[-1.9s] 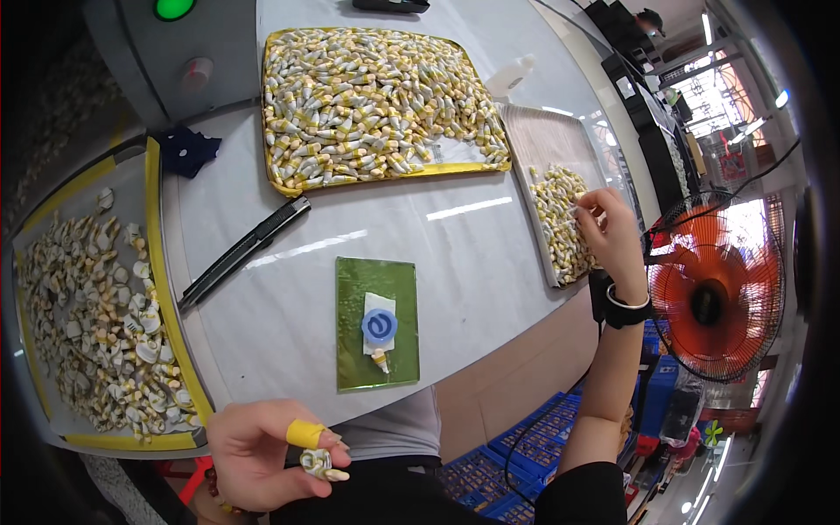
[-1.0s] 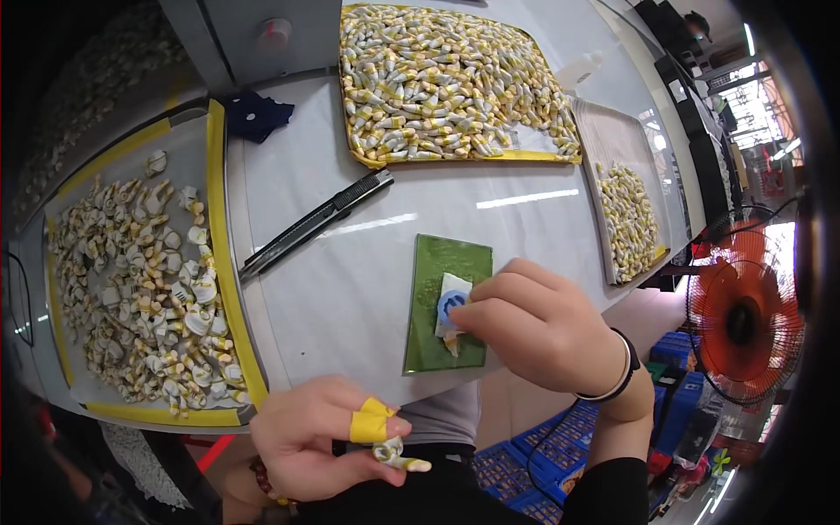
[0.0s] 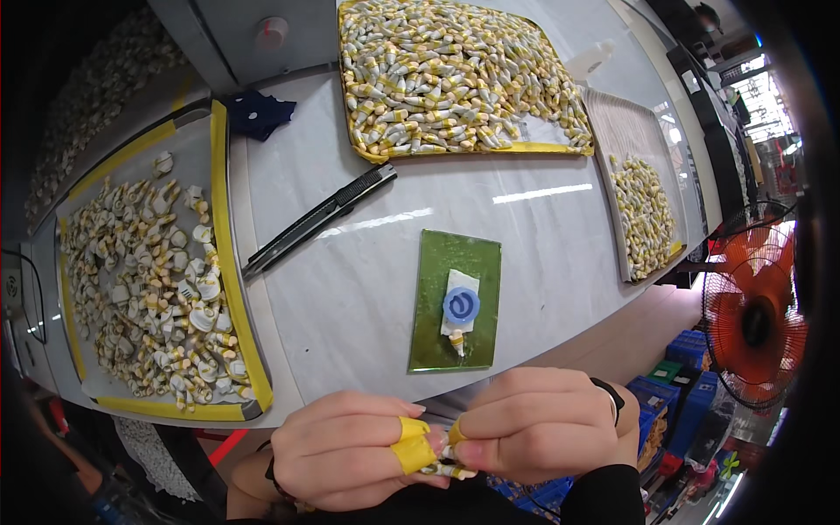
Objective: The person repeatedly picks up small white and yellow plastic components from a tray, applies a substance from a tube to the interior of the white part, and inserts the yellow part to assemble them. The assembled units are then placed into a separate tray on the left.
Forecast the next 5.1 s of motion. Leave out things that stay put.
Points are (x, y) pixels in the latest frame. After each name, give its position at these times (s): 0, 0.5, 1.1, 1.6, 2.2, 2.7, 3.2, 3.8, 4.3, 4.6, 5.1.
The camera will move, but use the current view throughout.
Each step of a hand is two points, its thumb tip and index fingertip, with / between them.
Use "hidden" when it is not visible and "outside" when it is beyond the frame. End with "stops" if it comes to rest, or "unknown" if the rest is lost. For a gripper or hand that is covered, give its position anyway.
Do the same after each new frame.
white and yellow plastic figurine body: (430, 467) (408, 441) (428, 459) (207, 411) hidden hidden hidden hidden hidden hidden hidden
small white and yellow plastic limb: (449, 453) (395, 456) (425, 466) hidden hidden hidden hidden hidden hidden hidden hidden
white and yellow plastic figurine body: hidden hidden hidden hidden hidden hidden (413, 454) (395, 462) (405, 441) (422, 448) (434, 461)
small white and yellow plastic limb: hidden hidden hidden hidden hidden hidden hidden (474, 317) (476, 354) (440, 442) (433, 449)
left hand: (443, 468)/(425, 447) (436, 477)/(422, 424) (434, 475)/(438, 452) (218, 437)/(199, 403) (148, 57)/(154, 36) outside (428, 481)/(442, 450) (382, 491)/(418, 442) (385, 448)/(421, 422) (395, 430)/(436, 442) (412, 444)/(444, 451)
right hand: (450, 447)/(481, 446) (459, 461)/(461, 458) (444, 480)/(440, 465) (514, 471)/(520, 432) (556, 404)/(569, 388) (548, 138)/(551, 127) (516, 132)/(525, 125) (518, 326)/(493, 308) (512, 368)/(494, 344) (475, 436)/(460, 440) (465, 436)/(448, 442)

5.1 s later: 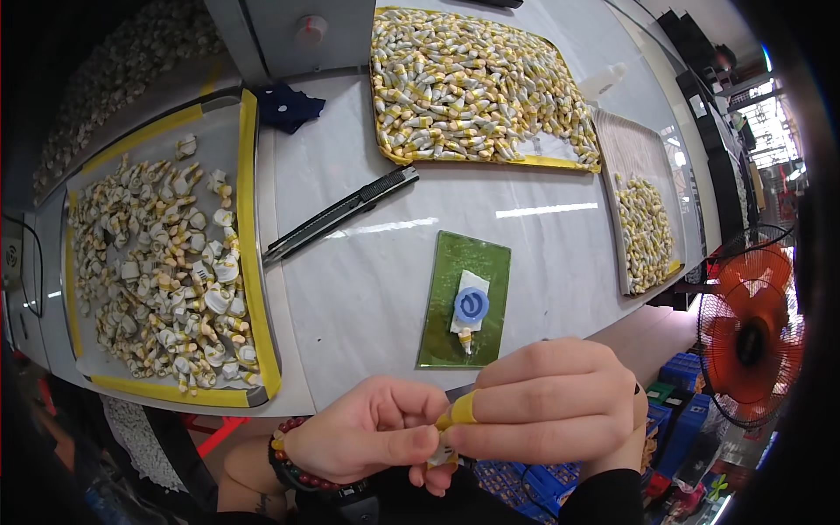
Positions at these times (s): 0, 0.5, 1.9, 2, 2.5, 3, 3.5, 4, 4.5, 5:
white and yellow plastic figurine body: (441, 453) (391, 426) (411, 462) (414, 462) (431, 462) (429, 465) (422, 449) (425, 452) (187, 345) hidden
small white and yellow plastic limb: (444, 437) (384, 424) (440, 473) (443, 472) (458, 470) (456, 470) (447, 461) (440, 473) hidden hidden
small white and yellow plastic limb: hidden hidden (487, 357) (490, 382) (449, 449) (447, 443) (445, 437) (422, 462) hidden hidden
left hand: (422, 433)/(450, 444) (379, 427)/(409, 414) (426, 493)/(411, 448) (429, 492)/(414, 448) (438, 470)/(432, 441) (434, 469)/(417, 446) (446, 444)/(431, 413) (430, 471)/(444, 436) (186, 394)/(159, 328) (170, 66)/(170, 44)
right hand: (474, 426)/(459, 430) (669, 232)/(674, 215) (510, 366)/(502, 356) (510, 385)/(505, 379) (460, 447)/(474, 443) unknown

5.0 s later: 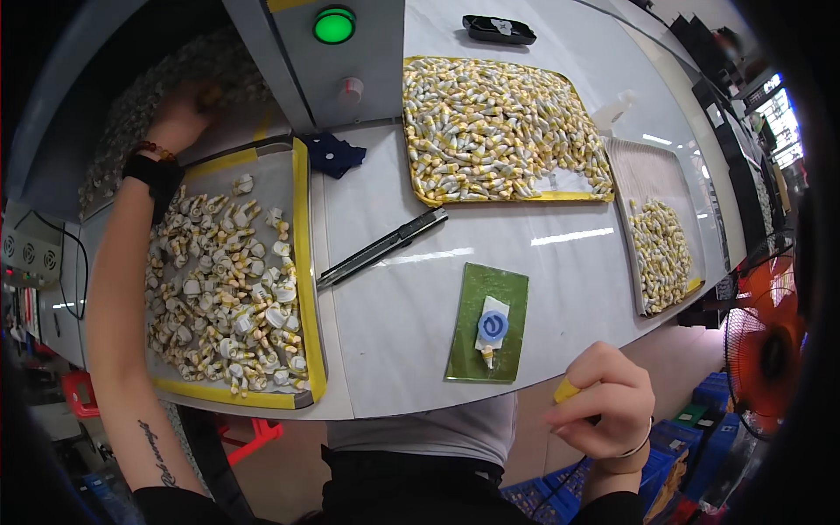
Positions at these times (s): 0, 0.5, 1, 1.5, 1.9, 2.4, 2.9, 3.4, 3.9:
white and yellow plastic figurine body: hidden (157, 157) (333, 449) (381, 420) (373, 411) (388, 414) (417, 423) (442, 423) (447, 425)
small white and yellow plastic limb: hidden hidden hidden (530, 313) (523, 341) (503, 331) (495, 415) (473, 452) (479, 424)
left hand: (217, 106)/(214, 84) (148, 153)/(157, 134) (325, 460)/(352, 432) (367, 432)/(403, 407) (330, 403)/(406, 413) (368, 425)/(416, 401) (410, 435)/(418, 377) (456, 448)/(442, 393) (430, 418)/(463, 414)
right hand: (544, 426)/(549, 415) (577, 192)/(575, 182) (540, 170)/(539, 166) (536, 314)/(541, 308) (537, 345)/(533, 337) (532, 343)/(519, 328) (502, 413)/(500, 396) (488, 451)/(479, 433) (493, 416)/(490, 398)

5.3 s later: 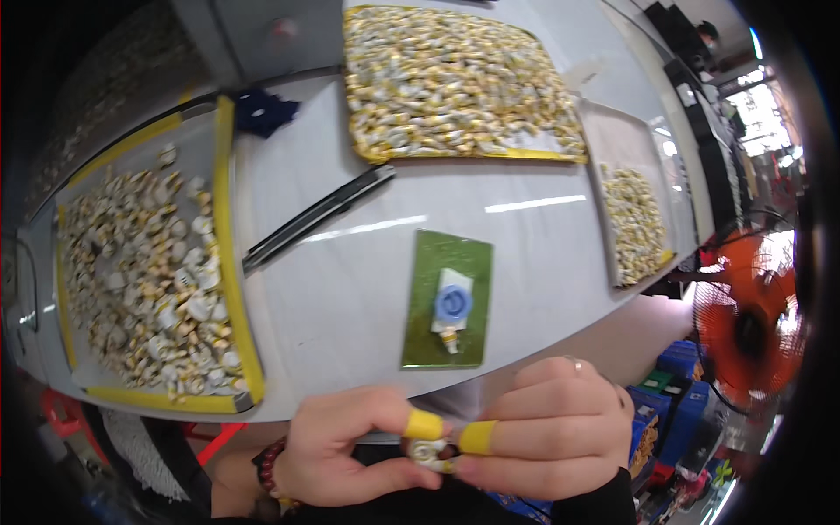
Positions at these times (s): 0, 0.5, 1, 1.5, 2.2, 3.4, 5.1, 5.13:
white and yellow plastic figurine body: (425, 453) (376, 455) (373, 456) (365, 458) (397, 464) (407, 463) (424, 451) (423, 457)
small white and yellow plastic limb: (445, 466) (390, 476) (388, 476) (380, 478) (425, 479) (437, 472) (435, 477) (434, 481)
small white and yellow plastic limb: hidden hidden hidden (466, 308) (451, 449) (427, 449) (425, 457) (425, 463)
left hand: (428, 485)/(423, 430) (383, 488)/(386, 430) (376, 491)/(385, 432) (362, 495)/(377, 437) (416, 489)/(398, 447) (431, 466)/(414, 430) (419, 480)/(434, 448) (412, 485)/(422, 453)
right hand: (484, 460)/(463, 460) (650, 227)/(650, 212) (652, 218)/(646, 199) (505, 320)/(488, 302) (462, 440)/(478, 445) (435, 451)/(440, 444) (436, 471)/(436, 458) (434, 476)/(430, 465)

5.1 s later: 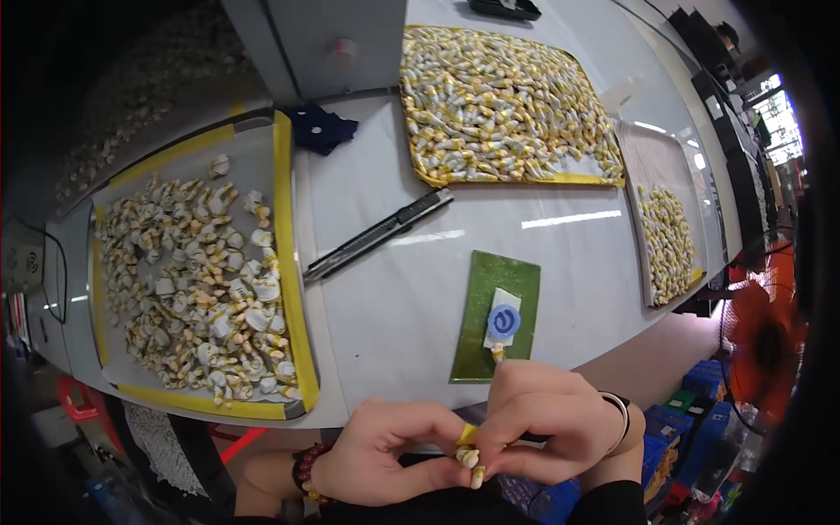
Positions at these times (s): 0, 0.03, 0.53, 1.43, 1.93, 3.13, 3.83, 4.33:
white and yellow plastic figurine body: hidden hidden hidden (158, 453) (434, 479) (438, 433) (461, 428) (474, 436)
small white and yellow plastic limb: hidden hidden hidden hidden hidden (532, 342) (512, 333) (477, 424)
left hand: (461, 481)/(476, 451) (454, 486)/(465, 456) (158, 137)/(157, 106) (136, 429)/(166, 399) (428, 504)/(456, 468) (423, 449)/(459, 419) (438, 417)/(479, 419) (458, 408)/(486, 433)
right hand: (478, 472)/(480, 460) (475, 477)/(474, 466) (516, 462)/(529, 442) (591, 173)/(594, 158) (579, 155)/(580, 149) (551, 346)/(539, 334) (545, 358)/(528, 335) (505, 423)/(499, 408)

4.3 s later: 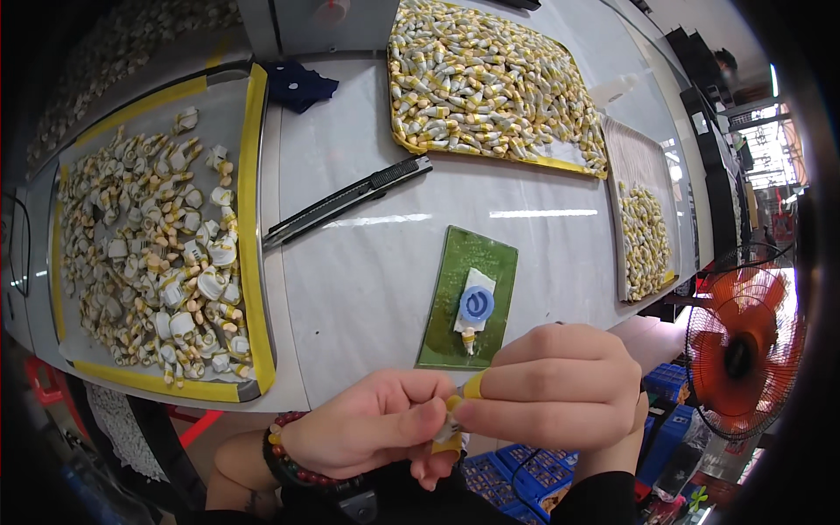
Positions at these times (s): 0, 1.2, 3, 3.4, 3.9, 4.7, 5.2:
white and yellow plastic figurine body: (449, 428) (455, 438) (424, 456) (420, 456) (415, 456) (417, 452) (404, 463)
small white and yellow plastic limb: (454, 415) (477, 449) (447, 472) (444, 472) (440, 472) (442, 469) (431, 482)
small white and yellow plastic limb: hidden hidden (534, 282) (542, 284) (523, 297) (504, 317) (478, 313)
left hand: (432, 396)/(461, 424) (461, 465)/(461, 418) (431, 489)/(435, 434) unknown
right hand: (485, 415)/(481, 398) (504, 459)/(495, 454) (547, 293)/(549, 277) (549, 297)/(553, 284) (546, 305)/(539, 294) (536, 325)/(527, 307) (508, 322)/(496, 314)

